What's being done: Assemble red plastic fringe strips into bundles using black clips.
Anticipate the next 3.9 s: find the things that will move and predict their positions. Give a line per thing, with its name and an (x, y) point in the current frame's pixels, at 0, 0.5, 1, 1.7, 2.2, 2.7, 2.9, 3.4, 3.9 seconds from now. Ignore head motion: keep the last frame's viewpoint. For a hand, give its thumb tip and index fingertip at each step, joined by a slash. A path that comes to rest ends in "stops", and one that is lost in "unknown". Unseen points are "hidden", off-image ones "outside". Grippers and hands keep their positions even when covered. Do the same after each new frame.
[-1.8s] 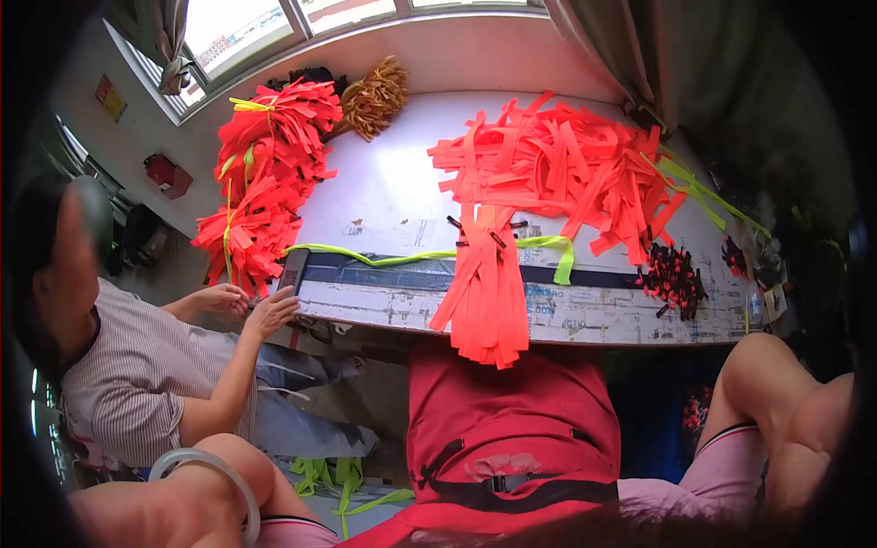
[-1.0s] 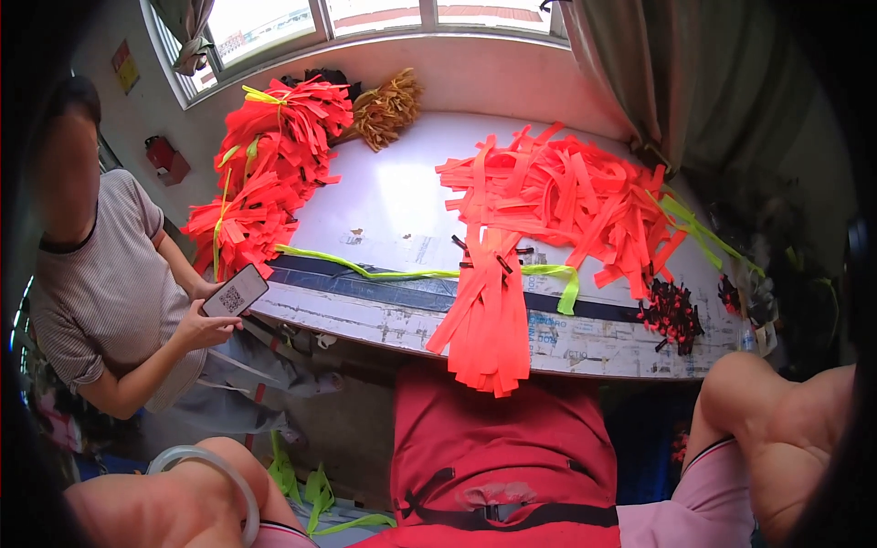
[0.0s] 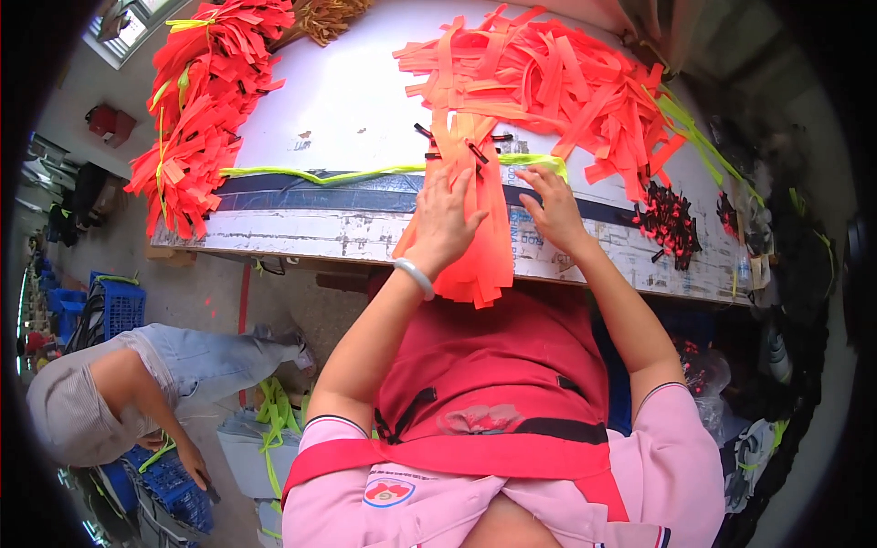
red strip bundle with black clips: (463, 212) (439, 202) (320, 203) stops
neon yellow ribbon: (400, 170) (390, 168) (392, 165) (394, 164) (414, 162) (440, 164) (459, 160) stops
left hand: (482, 212)/(467, 170) (457, 210)/(464, 181) (338, 205)/(341, 181) (421, 232)/(423, 216) (424, 233)/(426, 221) (418, 231)/(421, 220) (412, 229)/(414, 216) (403, 233)/(406, 219) (404, 215)/(407, 202)
right hand: (523, 200)/(521, 177) (525, 179)/(521, 164) (526, 180)/(523, 164) (545, 175)/(554, 153) (587, 197)/(587, 189) (587, 208)/(591, 199) (606, 226)/(606, 218) (629, 211)/(629, 203) (632, 150)/(616, 121)

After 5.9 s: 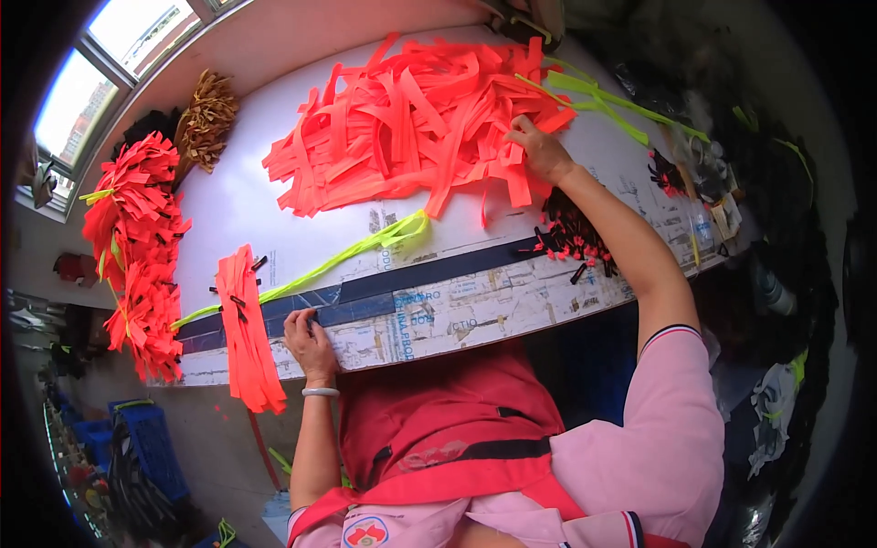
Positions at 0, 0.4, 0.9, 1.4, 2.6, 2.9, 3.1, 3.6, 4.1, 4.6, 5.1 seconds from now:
handful of red strips: (513, 133) (495, 137) (508, 51) (472, 115) (348, 391) (348, 403) (332, 403) (336, 400) (356, 395) (343, 411) (378, 397)
left hand: (314, 324)/(312, 313) (314, 325)/(312, 314) (314, 323)/(312, 312) (315, 320)/(310, 309) (380, 382)/(384, 373) (381, 383)/(384, 373) (365, 381)/(370, 373) (357, 371)/(370, 364) (387, 378)/(387, 366) (389, 391)/(389, 373) (402, 385)/(399, 369)
right hand: (517, 154)/(503, 144) (498, 151)/(482, 147) (517, 20)/(520, 18) (490, 81)/(490, 77) (338, 337)/(341, 328) (329, 311)/(327, 310) (370, 300)/(367, 297) (389, 288)/(382, 308) (345, 372)/(343, 343) (518, 316)/(501, 305) (386, 383)/(371, 372)

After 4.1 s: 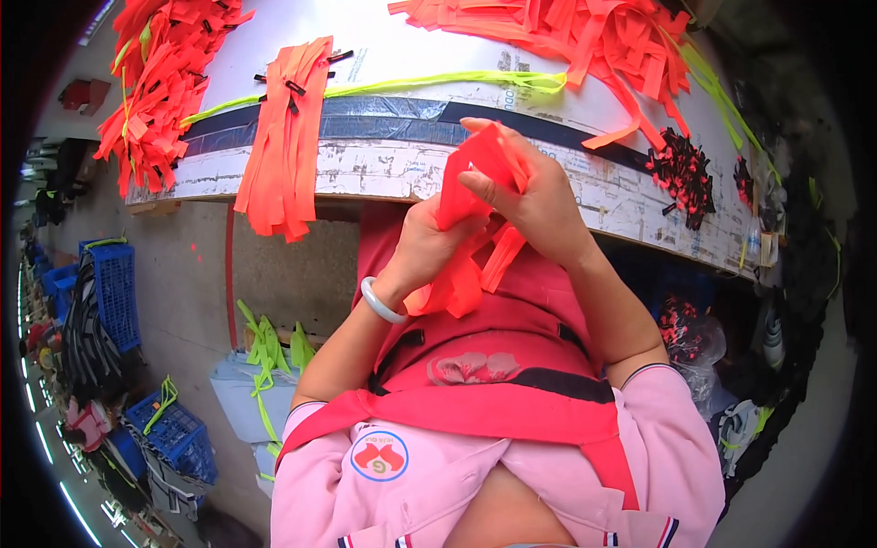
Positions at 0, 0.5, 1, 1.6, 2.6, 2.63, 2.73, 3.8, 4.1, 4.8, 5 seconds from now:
handful of red strips: (463, 219) (458, 228) (477, 235) (415, 210) (461, 222) (462, 222) (462, 221) (456, 209) (429, 229) (470, 245) (461, 246)
left hand: (480, 221)/(484, 207) (478, 237)/(483, 216) (492, 236)/(491, 216) (429, 195)/(431, 187) (471, 225)/(477, 213) (474, 227)/(479, 215) (477, 228)/(482, 212) (486, 246)/(484, 214) (475, 215)/(480, 214) (495, 221)/(497, 230) (482, 223)/(485, 228)
right hand: (468, 182)/(471, 148) (758, 181)/(737, 168) (488, 223)/(473, 203) (673, 214)/(660, 203) (475, 193)/(470, 189) (475, 192)/(471, 187) (468, 191)/(463, 180) (447, 220)/(449, 182) (431, 302)/(419, 285) (522, 179)/(520, 156) (595, 121)/(615, 101)

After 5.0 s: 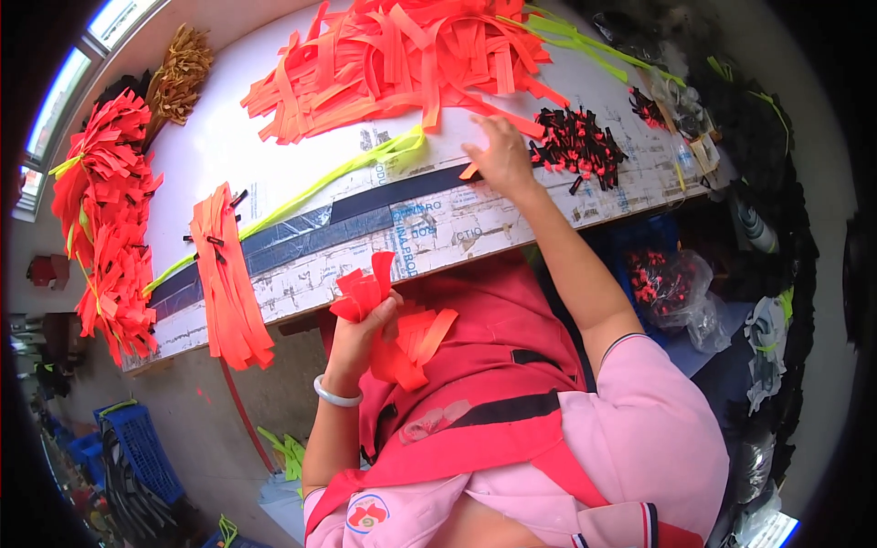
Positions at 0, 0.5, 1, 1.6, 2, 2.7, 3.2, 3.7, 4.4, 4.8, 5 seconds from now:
handful of red strips: (384, 325) (368, 312) (367, 301) (361, 318) (354, 323) (361, 325) (378, 323) (397, 330) (381, 322) (384, 332) (389, 327)
pair of loose red strips: (489, 136) (444, 184) (402, 311) (391, 292) (379, 320) (382, 313) (393, 317) hidden hidden hidden hidden
left hand: (391, 299)/(399, 299) (368, 283)/(372, 281) (358, 267)/(358, 255) (361, 281)/(350, 264) (356, 291)/(365, 287) (370, 295)/(369, 282) (385, 301)/(384, 299) (405, 322)/(386, 308) (384, 296)/(385, 299) (389, 309)/(393, 313) (394, 310)/(399, 308)
right hand: (463, 149)/(473, 120) (435, 187)/(436, 189) (434, 331)/(424, 318) (382, 258)/(378, 262) (379, 308)/(384, 308) (386, 286)/(386, 283) (395, 295)/(394, 290) (396, 306)/(397, 314) (393, 290)/(397, 302) (493, 193)/(499, 171) (606, 141)/(622, 132)

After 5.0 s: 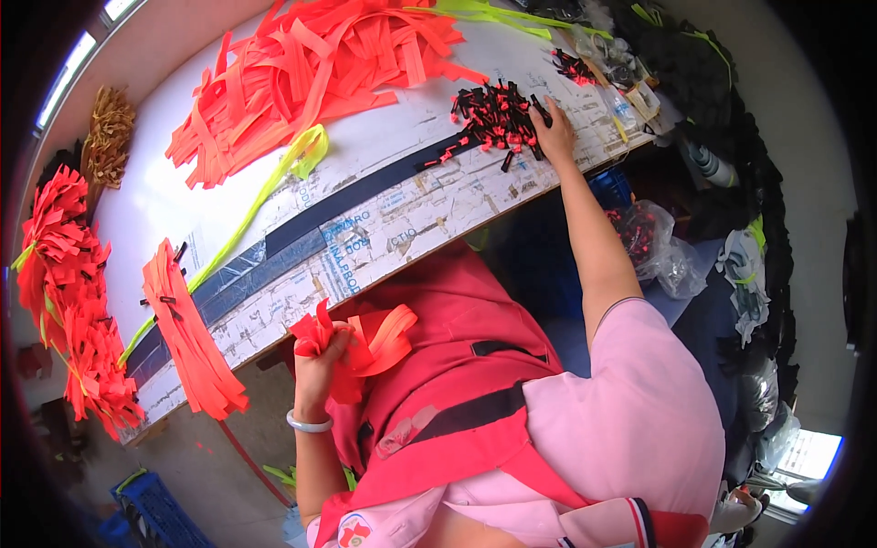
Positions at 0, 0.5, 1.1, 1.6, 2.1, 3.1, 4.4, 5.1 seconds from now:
handful of red strips: (344, 351) (344, 354) (344, 358) (351, 354) (354, 353) (358, 359) (339, 348) (327, 357)
pile of black and red clips: (497, 118) (471, 122) (407, 158) stops
small handful of black clips: hidden hidden (501, 106) (475, 102) (504, 127) (486, 111) (424, 215) (358, 330)
right hand: (530, 109)/(546, 97) (480, 131)/(484, 120) (425, 147)/(436, 123) (467, 104)/(475, 96) (495, 132)/(501, 119) (483, 112)/(493, 109) (410, 188)/(394, 192) (346, 311)/(338, 310)

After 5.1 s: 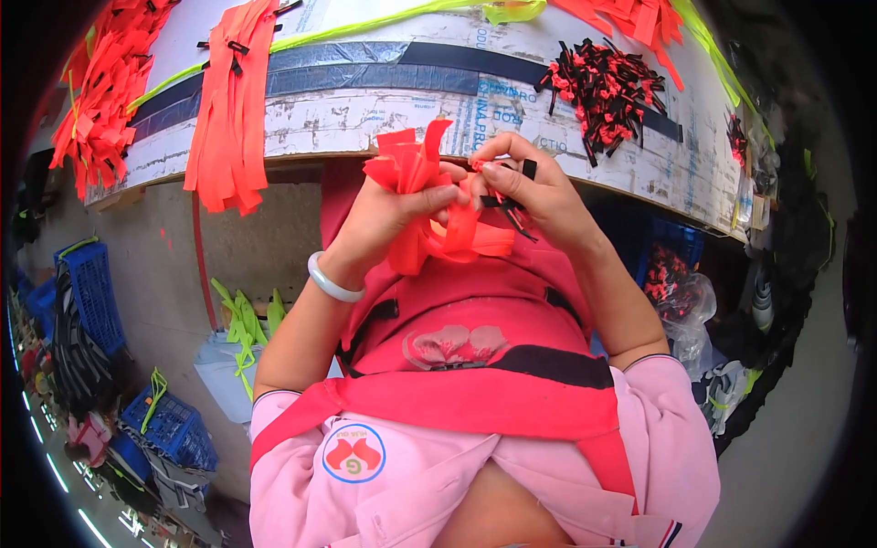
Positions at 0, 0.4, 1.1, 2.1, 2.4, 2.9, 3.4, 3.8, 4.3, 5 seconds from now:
handful of red strips: (415, 203) (414, 204) (424, 212) (418, 209) (410, 211) (402, 202) (400, 203) (403, 204) (397, 202) (420, 217)
small handful of black clips: (513, 200) (512, 195) (513, 216) (495, 236) (528, 195) (505, 213) (502, 211) (504, 214) (492, 214) (494, 206)
single black clip with red tip: (478, 166) (470, 165) (473, 180) (475, 201) (446, 217) (453, 223) (452, 227) (452, 236) (455, 220) (465, 218)
left hand: (454, 185)/(459, 175) (448, 185)/(452, 171) (453, 188)/(460, 180) (446, 186)/(451, 174) (439, 187)/(441, 176) (436, 188)/(440, 181) (437, 191)/(441, 185) (441, 199)/(443, 195) (436, 192)/(437, 186) (450, 205)/(448, 197)
right hand: (490, 170)/(472, 162) (489, 160)/(479, 163) (482, 175)/(474, 179) (466, 223)/(465, 225) (487, 184)/(477, 187) (468, 192)/(463, 193) (464, 200)/(464, 198) (463, 205)/(463, 207) (461, 196)/(460, 195) (458, 199)/(457, 186)

